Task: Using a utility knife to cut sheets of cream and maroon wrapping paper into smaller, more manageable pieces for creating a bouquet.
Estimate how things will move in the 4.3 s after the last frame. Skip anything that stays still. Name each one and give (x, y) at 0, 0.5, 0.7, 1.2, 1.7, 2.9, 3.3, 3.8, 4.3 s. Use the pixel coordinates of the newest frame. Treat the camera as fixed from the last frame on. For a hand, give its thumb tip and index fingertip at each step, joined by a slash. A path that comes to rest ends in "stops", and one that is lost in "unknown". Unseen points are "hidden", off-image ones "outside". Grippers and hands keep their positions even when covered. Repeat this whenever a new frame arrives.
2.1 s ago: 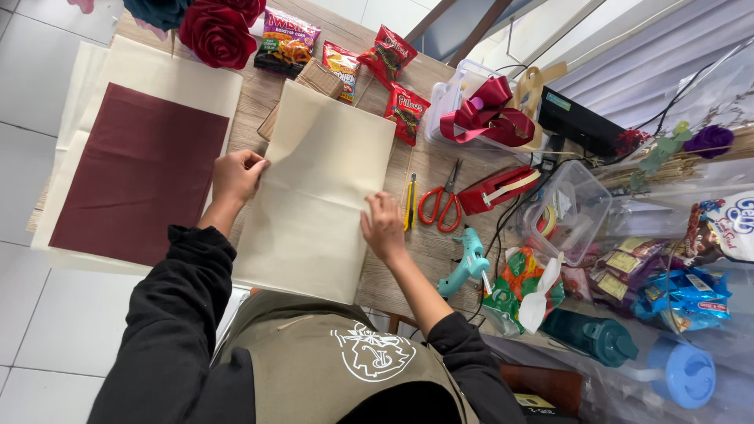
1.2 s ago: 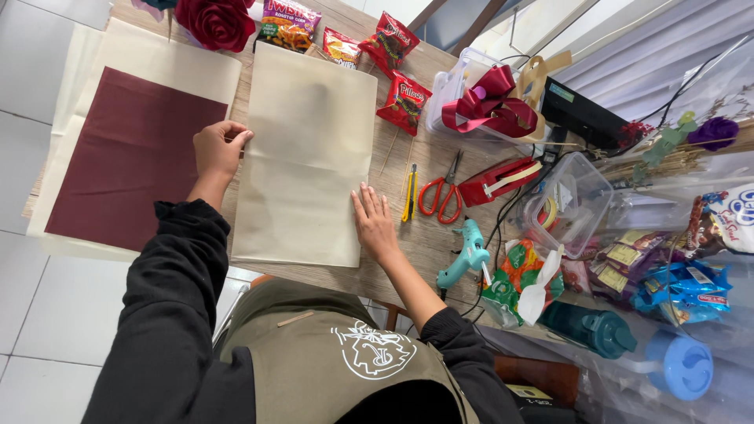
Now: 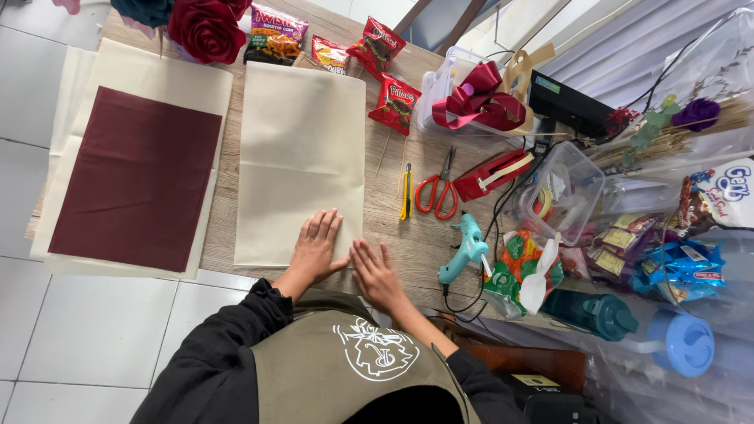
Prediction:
folded cream wrapping paper: (302, 168) (300, 170) (299, 168) (292, 154) (289, 146) stops
yellow utility knife: (405, 192) (405, 192) (405, 192) (405, 185) (395, 218) (389, 228) (389, 239) (376, 253) (372, 243)
left hand: (347, 260)/(340, 218) (344, 263)/(338, 218) (344, 262)/(337, 217) (339, 244)/(331, 199) (337, 233)/(328, 190) (340, 231)/(329, 189) (345, 225)/(332, 184) stops
right hand: (351, 273)/(348, 248) (350, 223)/(349, 197) (351, 202)/(351, 175) (397, 199)/(405, 182) (388, 230)/(399, 220) (388, 235)/(385, 228) (392, 253)/(394, 236) (383, 270)/(382, 256) (376, 259)/(377, 245)

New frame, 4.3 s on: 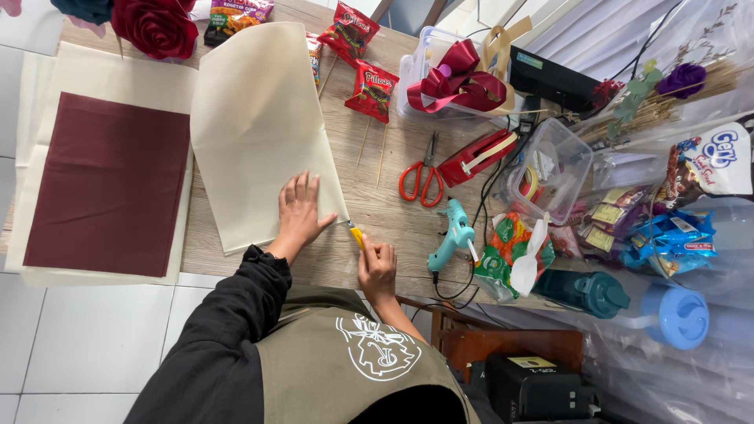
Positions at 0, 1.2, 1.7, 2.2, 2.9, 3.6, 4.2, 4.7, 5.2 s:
left hand: (334, 216)/(316, 178) (337, 222)/(341, 209) (335, 221)/(341, 203) (337, 221)/(337, 194) stops

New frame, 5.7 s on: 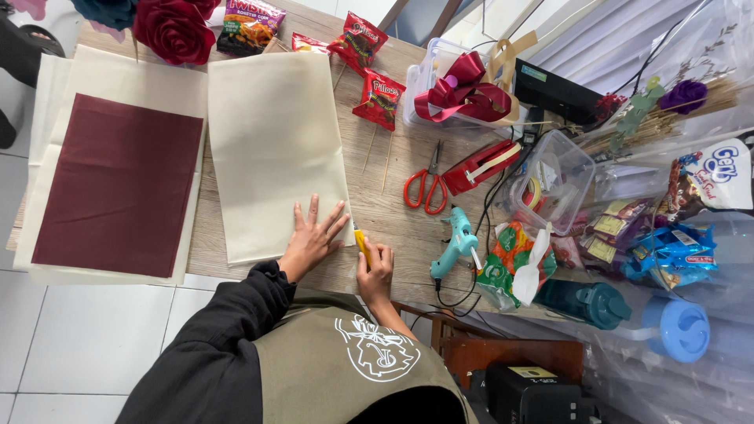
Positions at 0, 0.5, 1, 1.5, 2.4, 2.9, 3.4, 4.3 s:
folded cream wrapping paper: (279, 159) (280, 165) hidden hidden (283, 176) stops
left hand: (343, 245)/(348, 216) (342, 253)/(339, 198) unknown

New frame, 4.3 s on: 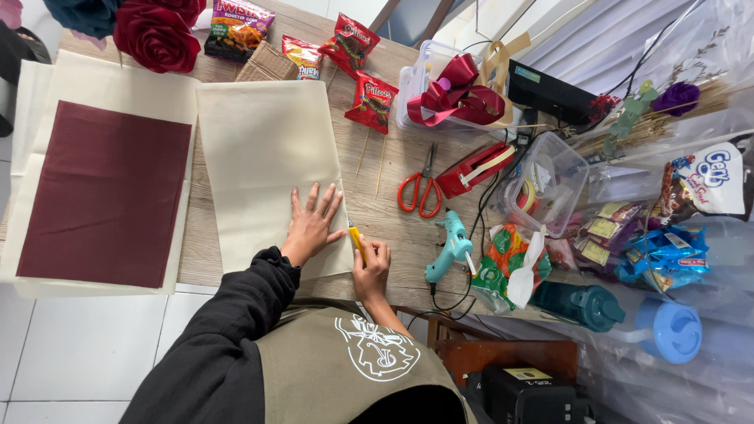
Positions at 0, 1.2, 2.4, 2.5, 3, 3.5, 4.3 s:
folded cream wrapping paper: (272, 183) (277, 193) (278, 198) (278, 198) (278, 199) (281, 212) (282, 216)
left hand: (344, 233)/(341, 195) (343, 246)/(339, 204) (344, 256)/(337, 196) (344, 256)/(337, 196) (344, 256)/(336, 195) (345, 270)/(340, 208) (335, 235)/(342, 193)

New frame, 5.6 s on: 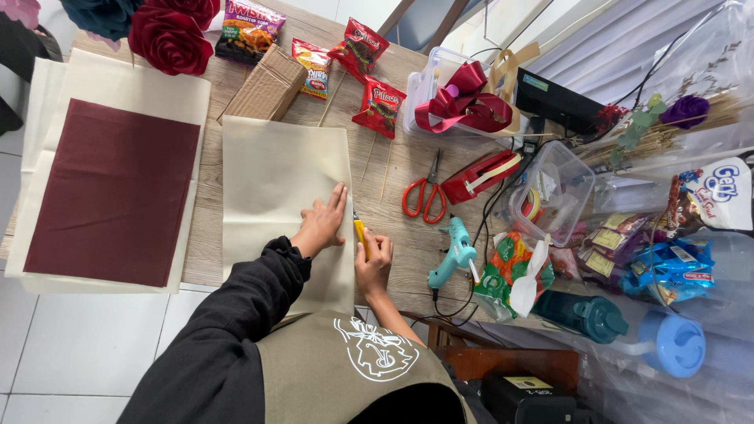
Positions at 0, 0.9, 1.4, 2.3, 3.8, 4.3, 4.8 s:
yellow utility knife: (359, 231) (357, 233) (357, 228) (356, 227) (357, 214) (357, 210) (358, 200)
left hand: (342, 243)/(343, 191) (342, 250)/(341, 192) (342, 250)/(341, 191) (343, 250)/(342, 184) (337, 231)/(344, 173) (329, 224)/(341, 158) (333, 231)/(341, 158)
right hand: (361, 244)/(364, 231) (356, 246)/(361, 233) (357, 242)/(362, 228) (355, 242)/(361, 228) (357, 228)/(362, 214) (357, 225)/(361, 211) (357, 214)/(360, 201)

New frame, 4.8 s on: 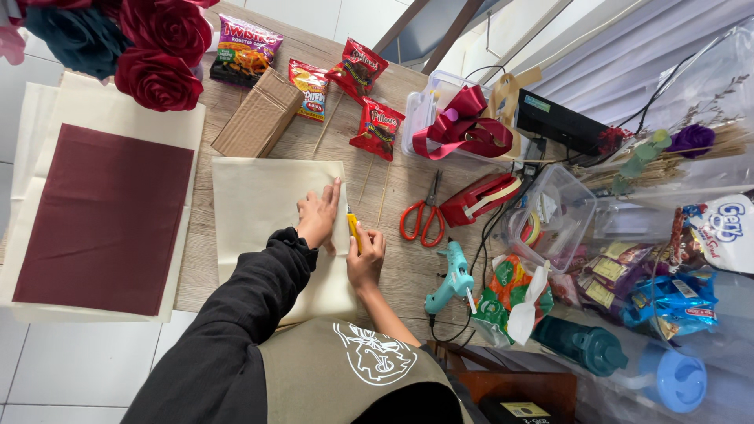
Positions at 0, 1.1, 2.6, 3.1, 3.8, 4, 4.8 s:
yellow utility knife: (353, 224) (351, 212) (350, 188) (357, 172) (376, 202) (388, 214) (383, 222)
left hand: (329, 254)/(337, 180) (321, 243)/(335, 173) (335, 235)/(336, 169) (338, 238)/(337, 171) (337, 227)/(336, 184) (324, 234)/(328, 203) (261, 258)/(235, 224)
right hand: (353, 238)/(356, 225) (352, 229)/(356, 215) (351, 204)/(355, 189) (360, 189)/(362, 175) (381, 211)/(381, 208) (394, 219)/(398, 216) (345, 242)/(354, 234)

